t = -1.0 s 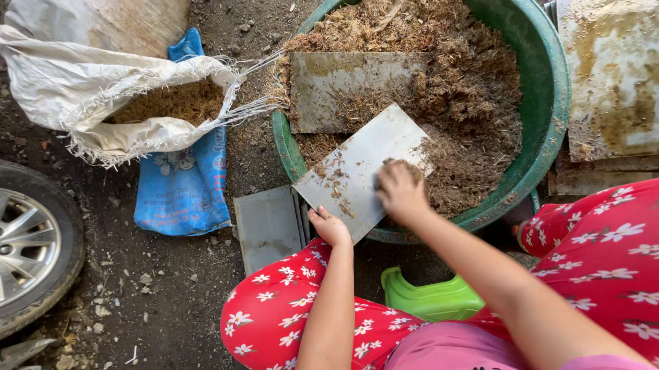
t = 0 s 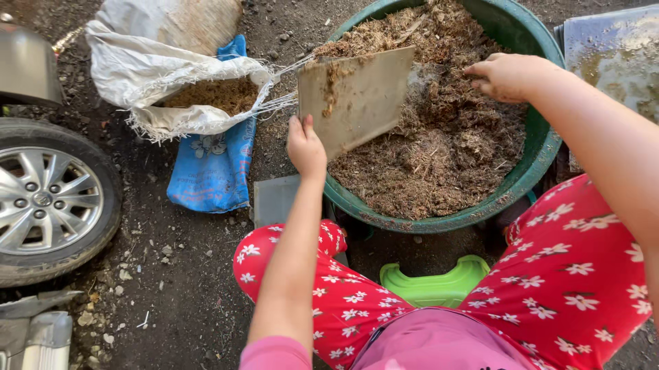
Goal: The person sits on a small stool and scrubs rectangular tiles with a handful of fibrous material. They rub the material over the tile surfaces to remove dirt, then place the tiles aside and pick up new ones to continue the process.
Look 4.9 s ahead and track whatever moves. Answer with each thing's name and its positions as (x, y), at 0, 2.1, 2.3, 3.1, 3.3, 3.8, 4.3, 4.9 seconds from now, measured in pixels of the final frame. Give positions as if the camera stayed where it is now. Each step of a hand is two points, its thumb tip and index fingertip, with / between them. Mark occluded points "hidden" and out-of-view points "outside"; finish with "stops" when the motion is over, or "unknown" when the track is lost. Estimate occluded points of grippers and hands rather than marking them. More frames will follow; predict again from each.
gray rectangular tile: (355, 100) (279, 231) (280, 200) stops
gray rectangular tile: (416, 80) (416, 80) (416, 80) (416, 80) (416, 80) (377, 102) (379, 95) (402, 92)
left hand: (309, 119)/(304, 121) (246, 243)/(239, 253) (237, 162)/(222, 160) (338, 98)/(318, 95) (335, 97)/(313, 93) (331, 96)/(318, 103) (343, 88)/(318, 90) (377, 74)/(362, 73)
right hand: (473, 89)/(463, 72) (495, 86)/(498, 65) (484, 92)/(481, 72) (478, 108)/(471, 93) (481, 104)/(476, 90) (485, 93)/(482, 77) (492, 84)/(489, 68) (500, 84)/(498, 65)

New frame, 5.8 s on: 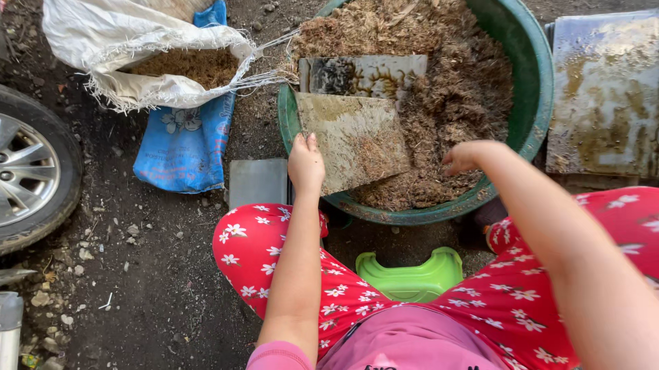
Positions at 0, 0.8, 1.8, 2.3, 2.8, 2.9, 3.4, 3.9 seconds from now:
gray rectangular tile: (352, 141) (362, 137) (396, 161) (389, 175) (395, 166) (396, 163) (389, 170) (383, 174)
handful of brown fibrous material: hidden hidden hidden (451, 143) (379, 152) (366, 154) (448, 127) (401, 132)
left hand: (309, 134)/(300, 135) (328, 135)/(322, 140) (344, 163)/(345, 171) (348, 188)/(345, 191) (352, 176)/(351, 184) (352, 173)/(349, 179) (352, 184)/(342, 187) (346, 183)/(337, 185)
right hand: (445, 178)/(441, 165) (392, 213)/(398, 188) (355, 170)/(362, 151) (441, 147)/(443, 140) (376, 157)/(380, 151) (358, 157)/(363, 152) (437, 131)/(444, 127) (409, 140)/(399, 134)

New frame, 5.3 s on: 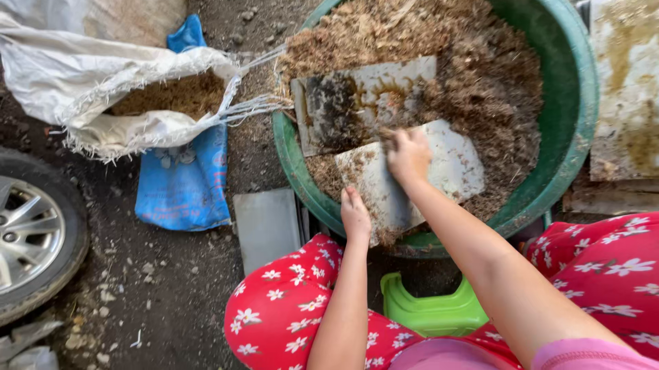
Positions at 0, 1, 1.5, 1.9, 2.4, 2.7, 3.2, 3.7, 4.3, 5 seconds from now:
gray rectangular tile: (410, 179) (413, 174) (418, 168) (413, 168) (413, 168) (411, 164) (411, 162) (409, 163) (403, 167) (390, 157)
handful of brown fibrous material: (393, 139) (385, 162) (351, 154) (372, 175) (368, 143) (398, 188) (398, 183) (448, 178) (469, 157) (480, 85)
left hand: (350, 186)/(353, 187) (349, 179)/(360, 177) (364, 183)/(358, 172) (358, 177)/(363, 178) (353, 167)/(360, 170) (349, 159)/(350, 153) (349, 150)/(348, 151) (347, 153)/(348, 152) (351, 170)/(344, 163) (320, 177)/(311, 169)
right hand: (389, 144)/(394, 135) (386, 168)/(378, 152) (356, 163)/(351, 148) (371, 180)/(364, 168) (370, 148)/(369, 138) (395, 193)/(388, 183) (394, 188)/(393, 181) (445, 183)/(438, 174) (458, 162)/(464, 149) (474, 100)/(483, 86)

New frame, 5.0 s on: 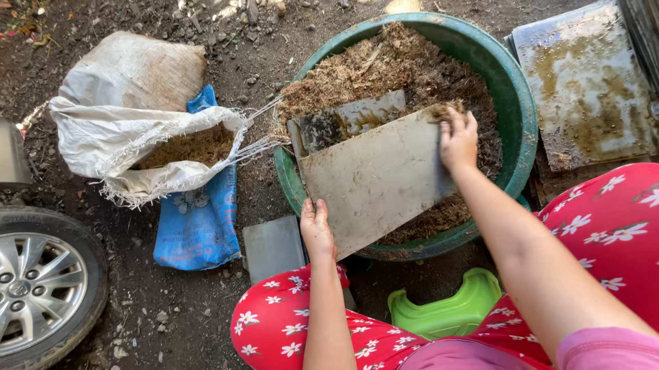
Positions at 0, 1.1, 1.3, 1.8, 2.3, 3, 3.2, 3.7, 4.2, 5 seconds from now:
gray rectangular tile: (378, 179) (369, 161) (391, 143) (403, 108) (380, 174) (385, 186) (385, 187) (378, 179) (384, 188) (384, 187)
handful of brown fibrous material: (446, 112) hidden hidden hidden hidden hidden hidden (431, 148) (372, 162) (383, 205)
left hand: (318, 202)/(310, 198) (303, 193)/(299, 188) (322, 185)/(324, 181) (361, 162)/(361, 156) (337, 181)/(348, 174) (333, 197)/(336, 199) (332, 195)/(336, 198) (330, 185)/(315, 176) (340, 198)/(335, 194) (340, 197)/(329, 194)
right hand: (443, 124)/(449, 113) (448, 117)/(444, 127) (458, 100)/(454, 97) (431, 89)/(421, 88) (364, 213)/(361, 190) (450, 171)/(451, 126) (458, 181)/(457, 147) (429, 160)/(430, 137) (374, 185)/(369, 177) (386, 218)/(381, 213)

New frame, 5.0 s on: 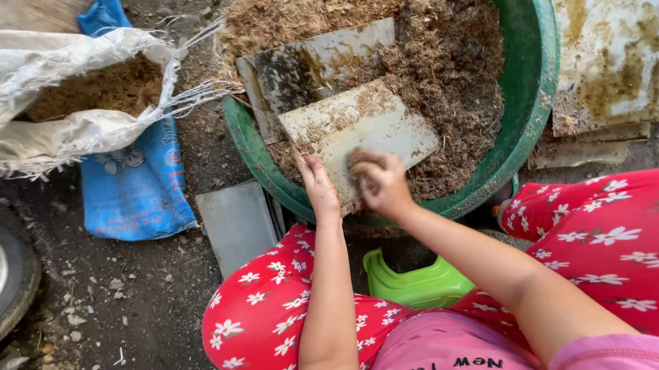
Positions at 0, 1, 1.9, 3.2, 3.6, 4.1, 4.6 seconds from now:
gray rectangular tile: (360, 141) (356, 171) (363, 170) (369, 149) stops
handful of brown fibrous material: (360, 164) (345, 133) (360, 153) (320, 150) (296, 103) (389, 114) (377, 96)
left hand: (309, 156)/(295, 149) (306, 188)/(287, 180) (325, 194)/(304, 186) (315, 158)/(301, 146) (313, 156)/(314, 147) (308, 157)/(321, 153) (310, 158)/(309, 145)
right hand: (364, 180)/(358, 174) (341, 133)/(336, 126) (366, 162)/(358, 151) (325, 156)/(322, 138) (300, 118)/(298, 105) (382, 118)/(385, 105) (370, 97)/(376, 89)

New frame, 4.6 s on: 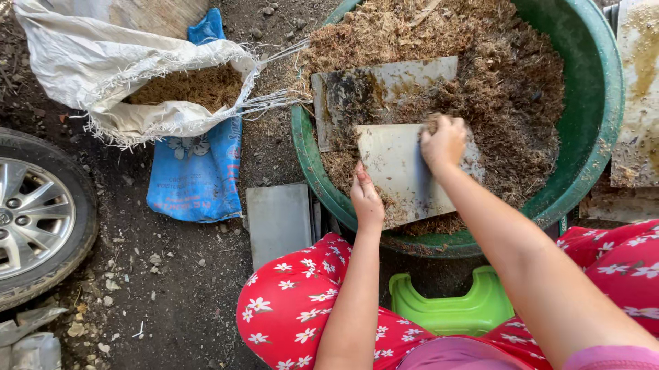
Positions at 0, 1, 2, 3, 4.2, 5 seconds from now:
gray rectangular tile: (418, 172) (416, 166) (412, 172) (427, 181) (409, 167) (392, 169)
handful of brown fibrous material: (431, 126) (408, 188) (470, 178) (410, 168) hidden (466, 143)
left hand: (360, 172)/(360, 161) (355, 157)/(357, 148) (351, 165)/(362, 160) (365, 188)/(365, 185) (349, 180)/(344, 180) (334, 172)/(327, 169)
right hand: (425, 126)/(432, 120) (405, 199)/(401, 191) (460, 179)/(470, 174) (400, 191)/(403, 174) (482, 161)/(501, 145) (456, 159)/(472, 133)

